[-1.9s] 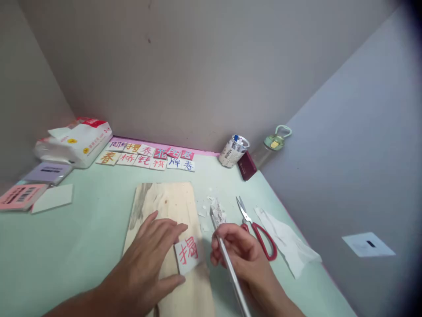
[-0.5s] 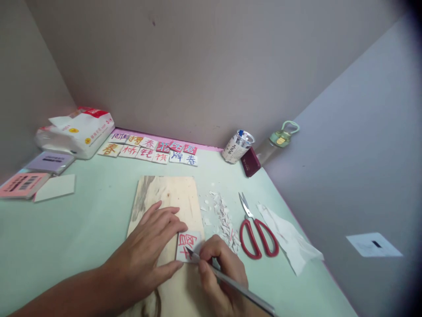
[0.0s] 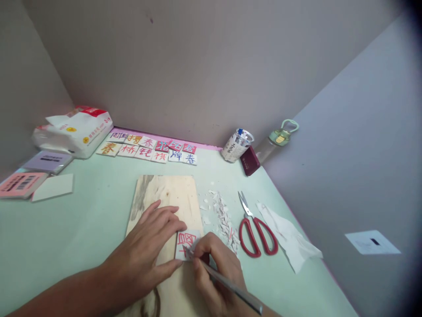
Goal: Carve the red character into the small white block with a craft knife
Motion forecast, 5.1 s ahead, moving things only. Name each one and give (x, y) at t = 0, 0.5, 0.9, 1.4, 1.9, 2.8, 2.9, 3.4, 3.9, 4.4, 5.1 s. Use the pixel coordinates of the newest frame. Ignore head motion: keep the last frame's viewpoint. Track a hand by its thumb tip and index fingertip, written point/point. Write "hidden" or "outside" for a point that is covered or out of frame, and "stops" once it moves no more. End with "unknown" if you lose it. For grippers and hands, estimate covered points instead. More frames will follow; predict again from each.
small white block with red character: (188, 245) (188, 245) (188, 246) (188, 246) (184, 250) (182, 250) (182, 250) (183, 250) (184, 248) (181, 251) (181, 254)
silver craft knife: (224, 280) (223, 280) (224, 278) (225, 276) (227, 276) (228, 286) (228, 288) (229, 293) (231, 292) (233, 293) (229, 292)
left hand: (173, 253)/(185, 234) (172, 253)/(184, 235) (173, 252)/(185, 235) (172, 252)/(184, 235) (171, 254)/(193, 233) (170, 253)/(184, 237) (170, 253)/(183, 238) (170, 252)/(182, 236) (173, 256)/(179, 238) (168, 255)/(167, 251) (175, 264)/(180, 243)
right hand: (201, 257)/(197, 265) (199, 261)/(198, 268) (201, 261)/(199, 270) (203, 259)/(201, 270) (204, 264)/(206, 276) (204, 265)/(207, 279) (204, 268)/(207, 278) (202, 272)/(206, 284) (207, 269)/(210, 283) (206, 266)/(212, 278) (205, 263)/(210, 274)

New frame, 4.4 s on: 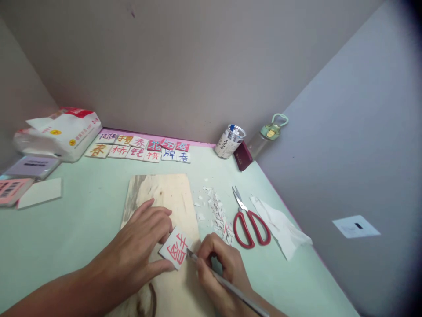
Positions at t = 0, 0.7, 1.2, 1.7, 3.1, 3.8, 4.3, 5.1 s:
small white block with red character: (176, 248) (176, 251) (176, 251) (178, 251) (177, 251) (177, 250) (177, 250) (179, 258)
silver craft knife: (226, 284) (222, 283) (219, 284) (217, 284) (229, 271) (228, 273) stops
left hand: (164, 253)/(161, 249) (171, 260)/(174, 240) (171, 261)/(173, 242) (173, 259)/(173, 241) (173, 260)/(174, 240) (175, 260)/(174, 240) (174, 260)/(174, 239) (171, 278)/(165, 256)

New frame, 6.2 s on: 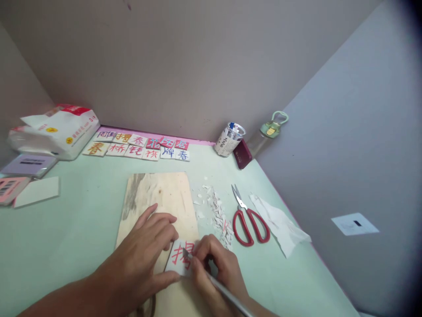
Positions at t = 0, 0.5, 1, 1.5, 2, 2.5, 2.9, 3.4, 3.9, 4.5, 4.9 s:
silver craft knife: (218, 284) (192, 289) (185, 264) (187, 263) (223, 290) (212, 291) (217, 289) (228, 289) (227, 286) stops
left hand: (167, 262)/(172, 253) (169, 257)/(172, 256) (168, 259)/(172, 256) (168, 261)/(172, 256) (170, 264)/(172, 255) (169, 262)/(172, 255) (170, 262)/(173, 254) (171, 242)/(182, 247) (184, 236)/(181, 250) (176, 230)/(178, 243) (162, 261)/(187, 220)
right hand: (195, 258)/(202, 270) (191, 270)/(185, 292) (184, 283)/(185, 296) (189, 282)/(191, 293) (198, 267)/(196, 282) (198, 282)/(197, 294) (198, 282)/(200, 294) (201, 268)/(202, 284) (200, 269)/(202, 282) (202, 266)/(201, 281) (199, 268)/(195, 271)

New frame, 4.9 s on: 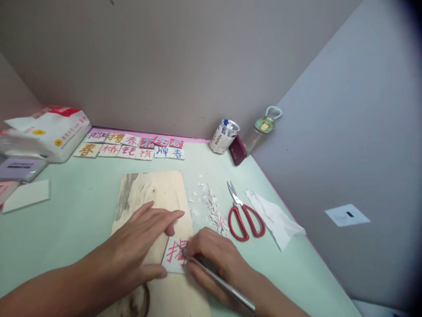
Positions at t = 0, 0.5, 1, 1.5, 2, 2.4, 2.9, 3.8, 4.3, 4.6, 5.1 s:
small white block with red character: (177, 254) (183, 252) (184, 253) (182, 257) (181, 262) (180, 265) (180, 264) (181, 264) (181, 263) (181, 258) (178, 258)
silver craft knife: (219, 280) (224, 267) (229, 246) (227, 266) (224, 267) (224, 286) (225, 294) (222, 298) (223, 299) (226, 283) (225, 290)
left hand: (156, 259)/(180, 217) (167, 259)/(182, 226) (165, 262)/(183, 229) (168, 281)/(181, 243) (166, 284)/(185, 241) (171, 269)/(182, 244) (165, 268)/(182, 247) (169, 268)/(182, 248) (169, 268)/(181, 246) (157, 269)/(171, 253) (165, 263)/(171, 249)
right hand: (191, 264)/(188, 268) (196, 250)/(201, 255) (199, 240)/(204, 244) (198, 255)/(204, 263) (194, 258)/(204, 266) (193, 267)/(199, 275) (192, 270)/(199, 279) (190, 276)/(195, 285) (191, 280)/(198, 288) (193, 272)/(201, 277) (191, 273)/(199, 281)

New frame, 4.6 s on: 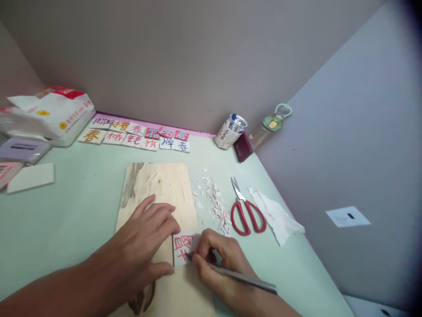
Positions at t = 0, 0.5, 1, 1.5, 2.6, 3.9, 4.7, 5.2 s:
small white block with red character: (186, 247) (182, 248) (180, 248) (179, 251) (178, 253) (184, 250) (184, 248) (184, 252)
silver craft knife: (231, 273) (231, 280) (232, 273) (233, 285) (231, 277) (203, 283) (211, 285) (233, 271)
left hand: (161, 256)/(177, 243) (169, 252)/(177, 238) (163, 255)/(190, 230) (167, 264)/(188, 234) (162, 261)/(182, 239) (172, 243)/(185, 247) (171, 215)/(176, 224) (165, 249)/(190, 226)
right hand: (199, 261)/(207, 266) (197, 262)/(206, 270) (200, 258)/(208, 266) (198, 261)/(207, 271) (197, 257)/(206, 266) (197, 260)/(192, 281) (196, 255)/(194, 272) (197, 252)/(208, 261)

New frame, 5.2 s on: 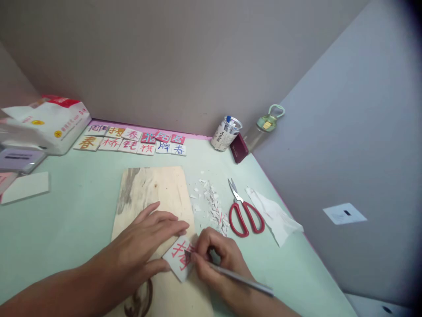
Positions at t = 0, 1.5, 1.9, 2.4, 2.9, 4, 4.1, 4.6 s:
small white block with red character: (181, 257) (190, 260) stops
silver craft knife: (230, 274) (232, 281) (233, 277) (236, 279) (239, 252) (227, 276) stops
left hand: (162, 255)/(187, 230) (171, 264)/(191, 229) (171, 262)/(191, 228) (171, 264)/(190, 229) (172, 271)/(181, 251) (171, 269)/(179, 254) stops
right hand: (194, 256)/(205, 265) (201, 250)/(207, 266) (201, 250)/(208, 263) (200, 254)/(209, 264) (205, 246)/(204, 258) (198, 260)/(195, 272) stops

